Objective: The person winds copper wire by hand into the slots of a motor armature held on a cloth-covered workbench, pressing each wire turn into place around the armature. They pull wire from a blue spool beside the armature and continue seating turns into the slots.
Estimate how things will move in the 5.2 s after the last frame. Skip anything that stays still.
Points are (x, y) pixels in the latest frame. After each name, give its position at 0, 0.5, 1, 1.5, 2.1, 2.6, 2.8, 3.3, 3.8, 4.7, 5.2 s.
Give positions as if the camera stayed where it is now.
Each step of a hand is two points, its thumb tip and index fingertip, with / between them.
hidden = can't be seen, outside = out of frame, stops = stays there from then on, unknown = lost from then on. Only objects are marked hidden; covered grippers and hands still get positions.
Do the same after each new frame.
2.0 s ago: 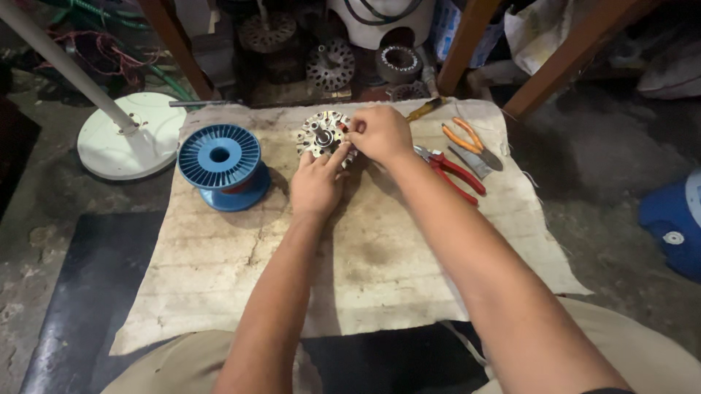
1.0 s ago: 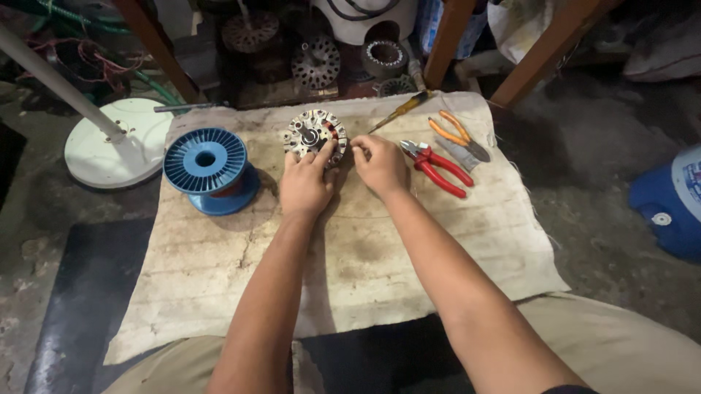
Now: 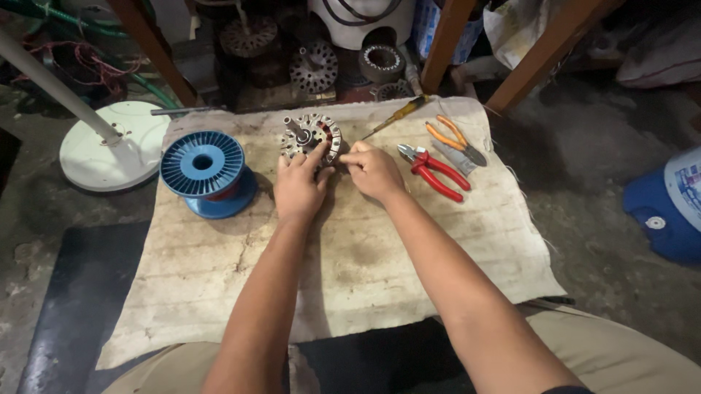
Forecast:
thin copper wire: (342, 160) (338, 157) (331, 153) (346, 145) (351, 145) (350, 144) (348, 146) (347, 154) (346, 165) (326, 136) (345, 138)
right hand: (351, 164)/(342, 159) (346, 161)/(341, 157) (337, 159)/(331, 146) (347, 150)/(350, 143) (356, 147)/(356, 143) (362, 153)/(352, 142) (359, 156)/(348, 145) (358, 162)/(347, 154) (357, 164)/(349, 167) (331, 138)/(328, 137) (348, 140)/(348, 135)

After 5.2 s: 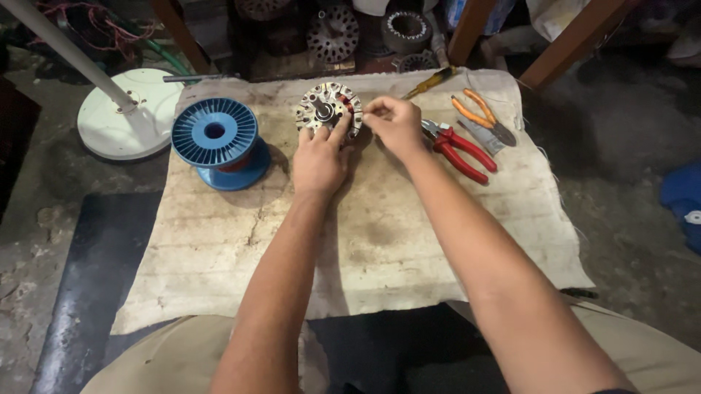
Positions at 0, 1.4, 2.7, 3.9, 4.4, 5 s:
thin copper wire: (363, 114) (364, 129) (363, 121) (368, 122) (359, 128) (356, 129)
right hand: (365, 115)/(366, 110) (374, 128)/(366, 133) (362, 121)/(371, 117) (372, 127)/(373, 118) (370, 137)/(358, 128) (364, 130)/(359, 128)

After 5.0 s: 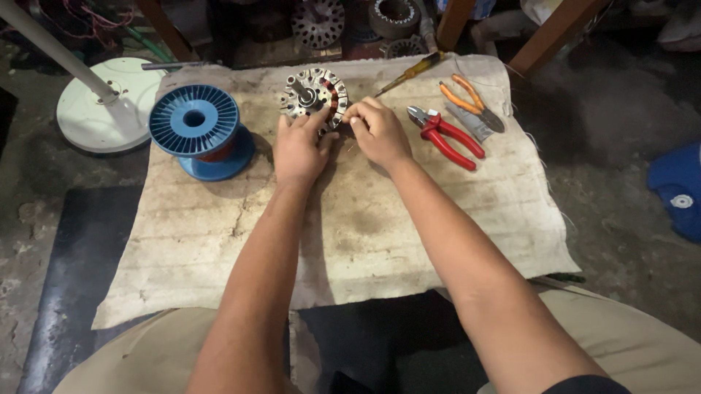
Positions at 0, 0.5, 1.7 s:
thin copper wire: (345, 118) (334, 118) (270, 156)
left hand: (334, 136)/(328, 108) (336, 138)/(323, 115) (257, 170)/(259, 178)
right hand: (353, 118)/(348, 117) (338, 127)/(334, 98) (354, 114)/(338, 95)

